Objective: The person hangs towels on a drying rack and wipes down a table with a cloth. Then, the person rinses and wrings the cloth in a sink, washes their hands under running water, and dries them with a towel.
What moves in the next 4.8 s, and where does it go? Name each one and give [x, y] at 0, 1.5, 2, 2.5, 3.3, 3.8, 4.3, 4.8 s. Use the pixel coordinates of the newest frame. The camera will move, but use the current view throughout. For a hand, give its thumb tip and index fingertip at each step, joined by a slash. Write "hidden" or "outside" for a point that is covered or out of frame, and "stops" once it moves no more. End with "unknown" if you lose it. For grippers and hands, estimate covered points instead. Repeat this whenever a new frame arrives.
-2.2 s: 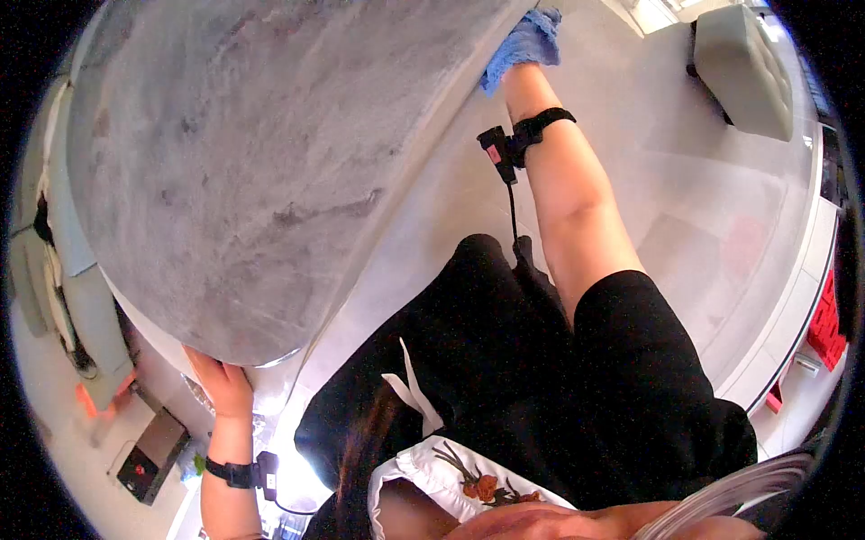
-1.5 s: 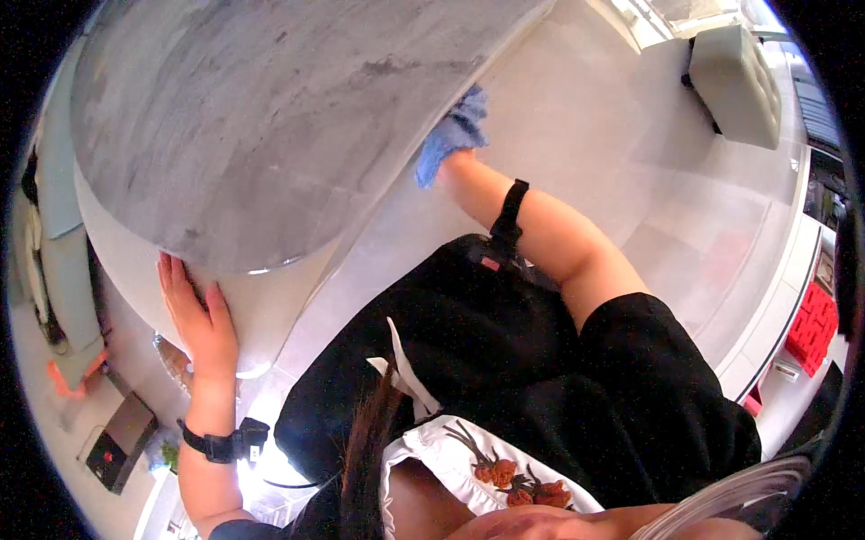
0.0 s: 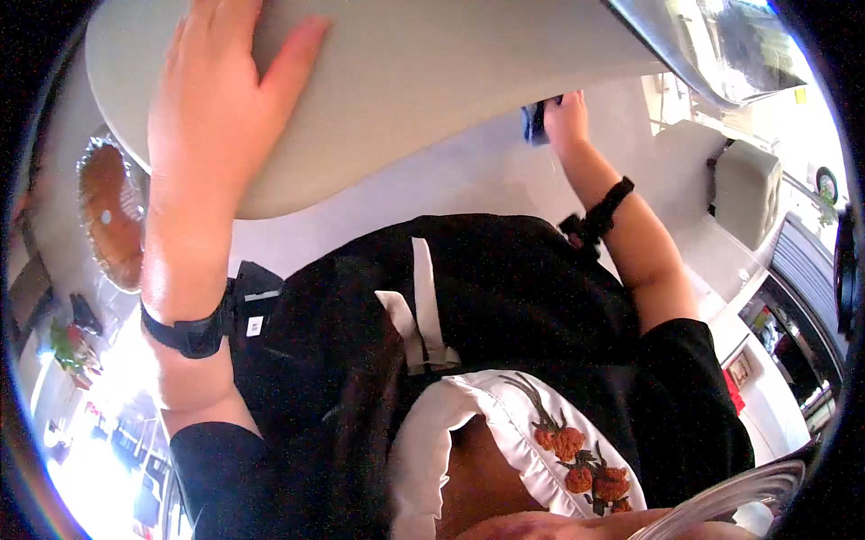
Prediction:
blue cleaning cloth: [535, 123] [442, 157] [420, 162] [395, 171] [406, 185] [448, 148] [314, 84] [318, 77]
left hand: [300, 23]/outside [354, 3]/outside outside [231, 141]/[251, 108] [396, 217]/[370, 144] [415, 168]/[438, 163] [290, 105]/[285, 80] [300, 93]/[291, 82]
right hand: [539, 89]/[540, 78] [451, 153]/[435, 136] [420, 164]/[438, 130] [386, 190]/[388, 157] [377, 183]/[379, 175] [453, 208]/[463, 201] [387, 190]/[416, 60] [349, 91]/outside

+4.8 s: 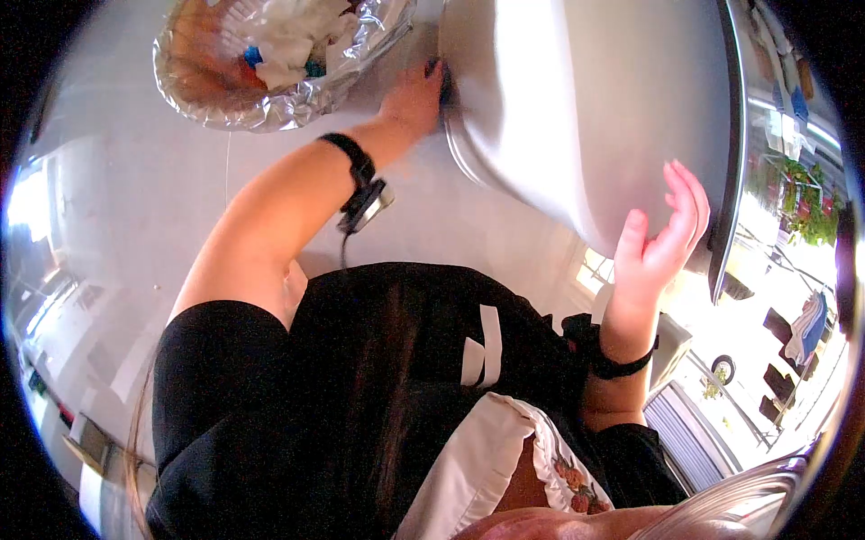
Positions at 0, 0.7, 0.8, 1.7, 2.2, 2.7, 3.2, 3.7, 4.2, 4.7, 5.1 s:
blue cleaning cloth: [441, 81] [481, 42] [498, 53] [583, 33] outside outside outside outside outside outside outside
left hand: [436, 84]/[433, 67] [479, 55]/[483, 15] [503, 59]/[516, 11] [627, 72]/[670, 67] outside outside outside outside outside outside outside/[681, 2]
right hand: [629, 201]/[670, 168] [628, 218]/[670, 178] [637, 220]/[673, 183] [654, 168]/[687, 144] [639, 174]/[673, 146] [638, 180]/[667, 152] [628, 87]/[661, 108] [637, 67]/[675, 96] [641, 55]/[679, 84] [624, 74]/[664, 100] unknown

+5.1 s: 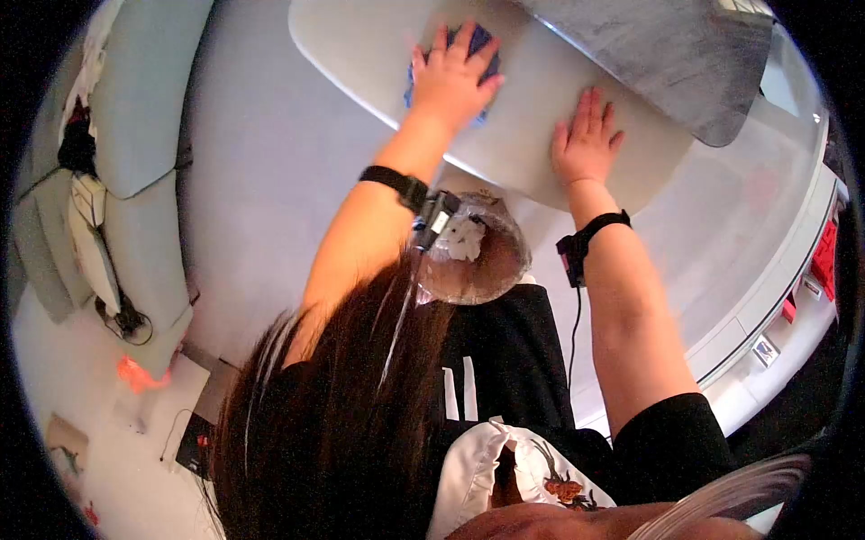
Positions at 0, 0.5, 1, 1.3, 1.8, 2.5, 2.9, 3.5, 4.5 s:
blue cleaning cloth: [462, 65] [376, 30] [385, 30] [393, 24] [467, 108] [379, 1] [389, 5] [433, 13] [399, 2]
left hand: [495, 84]/[494, 48] [403, 26]/outside [412, 28]/outside [420, 25]/outside [475, 120]/[509, 94] outside outside outside outside

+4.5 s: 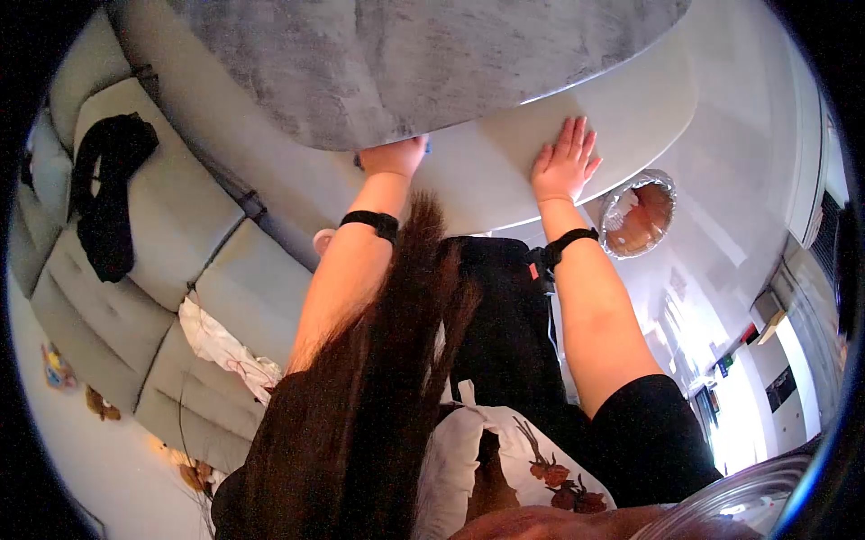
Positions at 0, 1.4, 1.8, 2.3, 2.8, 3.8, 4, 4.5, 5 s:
blue cleaning cloth: [427, 146] [291, 46] [382, 175] [327, 64] [368, 115] [305, 25] [293, 9] [352, 83] [302, 28]
left hand: [423, 121]/[398, 93] [310, 64]/[298, 48] [380, 181]/[377, 169] [331, 70]/[316, 59] [384, 117]/[386, 106] [299, 35]/[302, 18] [289, 17]/[289, 3] [349, 91]/[350, 78] [298, 26]/[294, 26]
right hand: [546, 145]/[570, 118] [532, 121]/[556, 95] [495, 117]/[527, 90] [490, 120]/[521, 95] [495, 123]/[523, 97] [487, 137]/[501, 119] [484, 137]/[497, 119] [478, 129]/[499, 101] [490, 128]/[512, 100]

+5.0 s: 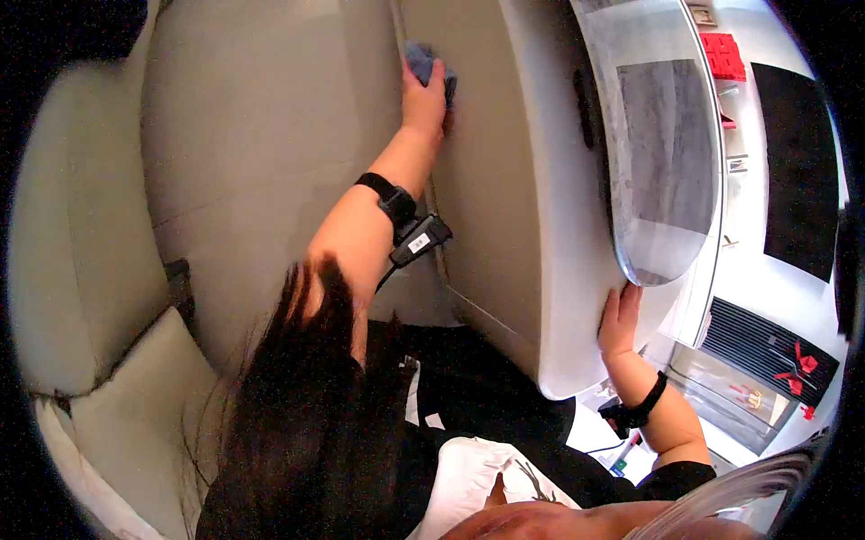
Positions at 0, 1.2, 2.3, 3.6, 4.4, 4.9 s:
blue cleaning cloth: [430, 70] [563, 127] [524, 438] [661, 450] [710, 367] [770, 341]
left hand: [442, 64]/[409, 60] [546, 138]/[567, 117] [510, 444]/[526, 431] [667, 464]/[658, 441] [716, 368]/[712, 354] [777, 339]/[774, 333]
right hand: [612, 291]/[631, 269] [609, 288]/[635, 268] [570, 308]/[590, 285] outside [631, 487]/[623, 485] [669, 435]/[663, 434]

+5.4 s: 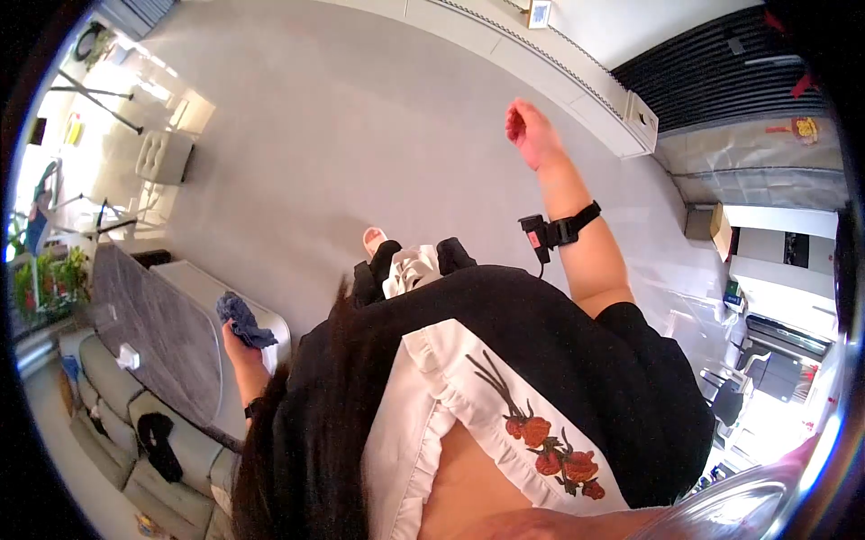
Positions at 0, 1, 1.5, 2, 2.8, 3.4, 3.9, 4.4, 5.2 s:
blue cleaning cloth: [243, 320] outside outside [114, 36] [98, 54] [93, 65] [77, 72] [59, 103] hidden
left hand: [228, 314]/[234, 300] outside outside [114, 29]/[118, 32] [94, 55]/[100, 52] [88, 70]/[92, 65] unknown

